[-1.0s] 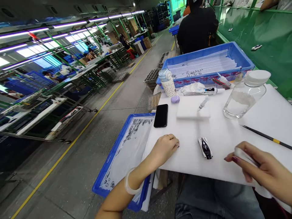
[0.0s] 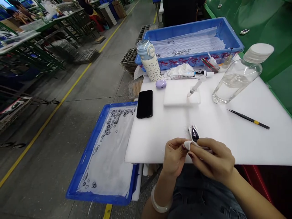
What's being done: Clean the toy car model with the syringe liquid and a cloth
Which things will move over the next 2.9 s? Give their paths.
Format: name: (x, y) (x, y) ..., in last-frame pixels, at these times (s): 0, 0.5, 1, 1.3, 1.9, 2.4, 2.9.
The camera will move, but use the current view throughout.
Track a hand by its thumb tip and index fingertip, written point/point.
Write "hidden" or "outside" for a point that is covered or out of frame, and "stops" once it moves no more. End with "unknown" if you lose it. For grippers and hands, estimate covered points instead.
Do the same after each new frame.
white cloth: (190, 145) (203, 147) (212, 138) (208, 138) (208, 138) (209, 137) (201, 141)
tiny metal part: (192, 145) (193, 145) (195, 138) hidden hidden hidden hidden
left hand: (190, 146)/(189, 142) (193, 146)/(191, 142) (194, 140)/(197, 137) (196, 140)/(196, 134) (193, 139)/(194, 132) (196, 144)/(198, 127) (193, 141)/(198, 130)
right hand: (197, 151)/(188, 149) (206, 150)/(201, 148) (206, 135)/(203, 134) (203, 136)/(200, 136) (202, 136)/(201, 137) (204, 136)/(202, 138) (203, 148)/(198, 144)

